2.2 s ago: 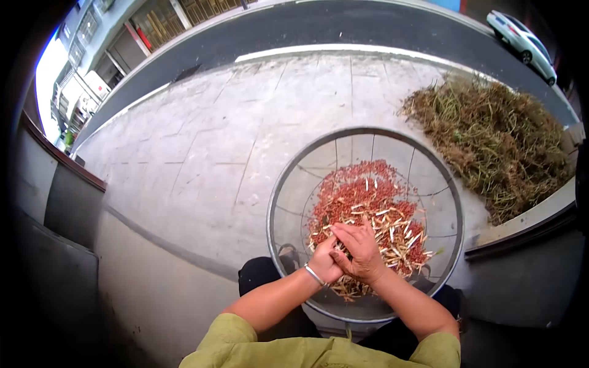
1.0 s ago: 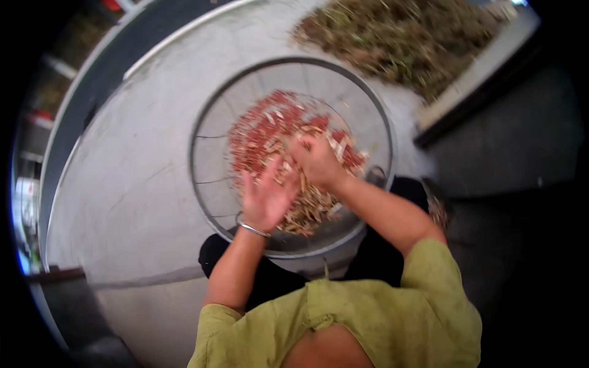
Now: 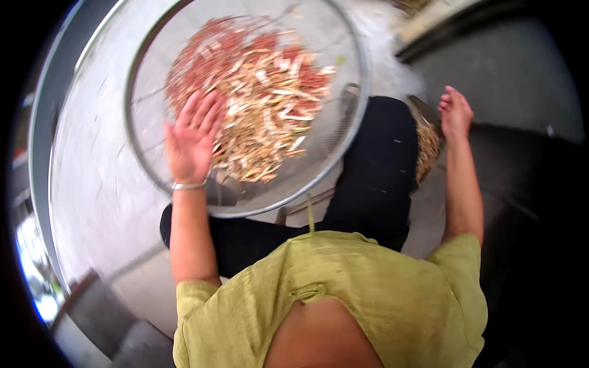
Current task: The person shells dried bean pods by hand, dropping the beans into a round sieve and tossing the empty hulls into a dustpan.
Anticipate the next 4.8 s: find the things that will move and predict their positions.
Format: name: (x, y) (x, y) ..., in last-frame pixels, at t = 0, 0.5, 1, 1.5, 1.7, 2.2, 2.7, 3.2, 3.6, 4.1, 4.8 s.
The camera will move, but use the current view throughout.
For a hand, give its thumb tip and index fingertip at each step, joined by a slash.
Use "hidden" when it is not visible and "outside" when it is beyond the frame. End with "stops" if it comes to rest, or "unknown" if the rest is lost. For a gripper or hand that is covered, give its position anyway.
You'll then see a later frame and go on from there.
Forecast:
bunch of dried bean hulls: hidden hidden (234, 107) (216, 111) (209, 117) (208, 118) (205, 122) (198, 128) (178, 139) (171, 138) (194, 129)
dried bean pod: hidden hidden hidden hidden hidden hidden hidden hidden hidden (232, 148) (215, 125)
left hand: (163, 122)/(199, 95) (191, 126)/(191, 116) (210, 128)/(210, 116) (203, 114)/(212, 107) (196, 116)/(205, 113) (187, 116)/(204, 109) (182, 119)/(204, 105) (174, 123)/(197, 108) (159, 125)/(172, 127) (160, 126)/(170, 115) (191, 118)/(207, 107)
right hand: (451, 90)/(447, 88) (281, 111)/(264, 93) (238, 112)/(241, 116) (219, 113)/(219, 118) (218, 112)/(220, 119) (211, 126)/(210, 127) (212, 103)/(201, 105) (217, 108)/(214, 105) (232, 139)/(214, 118) (238, 142)/(233, 138) (209, 111)/(210, 113)

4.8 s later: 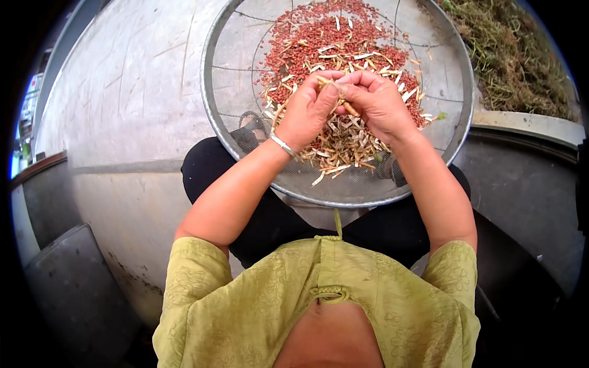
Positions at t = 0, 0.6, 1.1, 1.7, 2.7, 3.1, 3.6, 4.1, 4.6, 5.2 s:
bunch of dried bean hulls: (320, 88) (311, 90) (303, 82) (315, 85) (319, 93) (298, 84) (279, 76) (281, 77) (281, 77) (306, 85)
dried bean pod: (342, 101) (327, 90) (336, 81) (338, 88) (337, 92) hidden hidden hidden hidden hidden
left hand: (334, 79)/(343, 79) (312, 73)/(330, 80) (312, 74)/(322, 74) (335, 84)/(332, 86) (338, 84)/(335, 96) (307, 62)/(315, 74) (287, 59)/(300, 56) (290, 60)/(303, 60) (292, 61)/(305, 61) (322, 76)/(327, 75)
right hand: (344, 84)/(340, 86) (350, 96)/(344, 81) (349, 89)/(349, 91) (344, 93)/(347, 98) (342, 102)/(347, 101) (388, 79)/(387, 57) (358, 165)/(345, 155) (380, 112)/(381, 106) (346, 119)/(350, 114) (338, 93)/(343, 92)

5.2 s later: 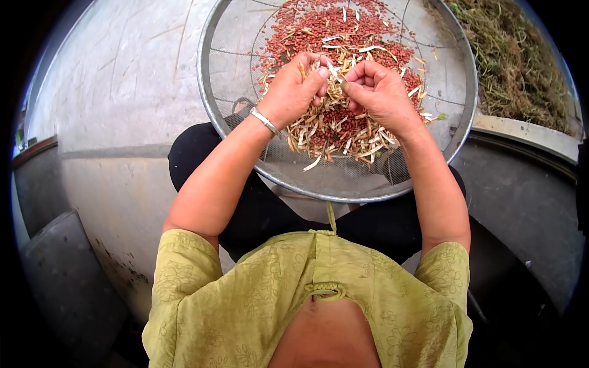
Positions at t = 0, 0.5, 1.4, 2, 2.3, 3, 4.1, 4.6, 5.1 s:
bunch of dried bean hulls: (310, 74) (296, 68) (329, 86) (331, 85) (332, 83) (333, 83) (326, 84) (325, 78) (321, 77)
left hand: (328, 66)/(332, 66) (310, 53)/(315, 64) (344, 88)/(343, 86) (346, 92)/(340, 84) (345, 90)/(336, 86) (352, 86)/(343, 87) (343, 89)/(343, 89) (348, 82)/(345, 83) (341, 83)/(339, 90)
right hand: (343, 85)/(348, 85) (366, 109)/(364, 102) (353, 96)/(355, 98) (352, 99)/(354, 102) (351, 97)/(356, 100) (350, 93)/(354, 98) (363, 95)/(366, 99) (353, 93)/(356, 97) (350, 91)/(356, 90)

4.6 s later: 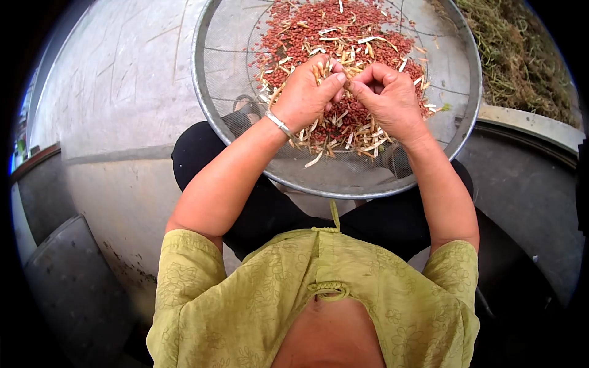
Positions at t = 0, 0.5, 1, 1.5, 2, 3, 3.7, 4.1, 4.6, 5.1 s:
bunch of dried bean hulls: (322, 72) (317, 70) (320, 70) (318, 66) (321, 71) (313, 66) (315, 72) (321, 73) (335, 91) (324, 82)
left hand: (346, 75)/(343, 76) (339, 76)/(337, 83) (334, 73)/(329, 75) (334, 73)/(330, 75) (342, 81)/(336, 86) (331, 68)/(337, 64) (335, 66)/(337, 86) (342, 71)/(340, 88) (358, 86)/(353, 108) (345, 69)/(342, 85)
right hand: (352, 86)/(355, 89) (348, 84)/(354, 82) (341, 83)/(346, 90) (343, 81)/(343, 81) (344, 80)/(346, 73) (352, 75)/(355, 69) (380, 93)/(378, 82) (374, 116)/(382, 113) (362, 93)/(364, 96) (396, 93)/(390, 69)

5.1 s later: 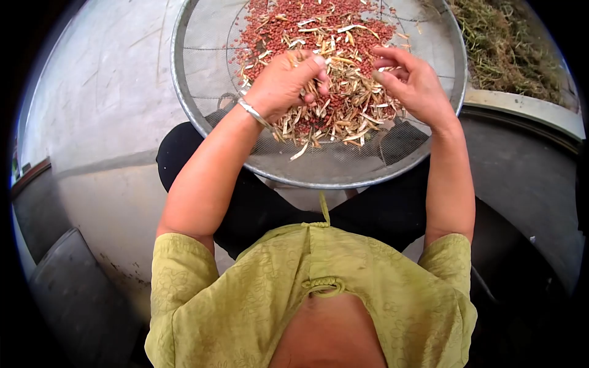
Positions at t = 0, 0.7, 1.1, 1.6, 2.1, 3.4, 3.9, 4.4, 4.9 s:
bunch of dried bean hulls: (304, 72) (242, 50) (262, 46) (270, 46) (246, 38) (269, 50) (227, 35) (240, 43) (262, 42)
left hand: (324, 57)/(322, 73) (263, 34)/(285, 30) (279, 40)/(299, 30) (290, 41)/(309, 35) (264, 26)/(285, 19) (291, 41)/(303, 40) (242, 19)/(251, 30) (265, 34)/(272, 38) (286, 34)/(285, 47)
right hand: (378, 78)/(371, 55) (362, 156)/(356, 148) (380, 112)/(380, 105) (333, 153)/(323, 135) (311, 90)/(296, 69) (322, 56)/(323, 58) (273, 72)/(265, 67) (295, 80)/(291, 87) (298, 74)/(288, 71)

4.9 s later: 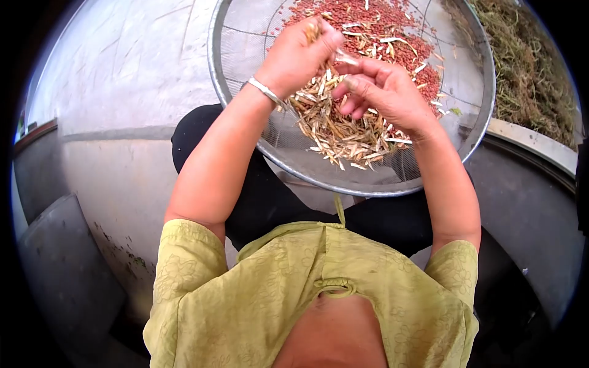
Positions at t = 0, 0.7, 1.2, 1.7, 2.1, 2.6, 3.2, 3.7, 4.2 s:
bunch of dried bean hulls: (316, 37) (291, 29) (326, 49) (339, 63) (352, 76) (348, 71) (341, 61) (348, 61) (347, 61)
handful of dried bean pods: hidden (359, 139) (391, 101) (395, 106) (394, 108) (394, 104) hidden hidden hidden
left hand: (342, 35)/(338, 47) (309, 13)/(320, 20) (353, 45)/(355, 51) (363, 63)/(363, 68) (379, 85)/(375, 86) (373, 74)/(370, 77) (370, 68)/(374, 65) (375, 62)/(372, 70) (372, 62)/(370, 64)
right hand: (348, 78)/(335, 71) (370, 133)/(363, 130) (403, 82)/(383, 82) (397, 94)/(384, 87) (390, 83)/(383, 84) (391, 79)/(385, 77) (389, 79)/(391, 83) (395, 72)/(390, 81) (382, 76)/(380, 80)

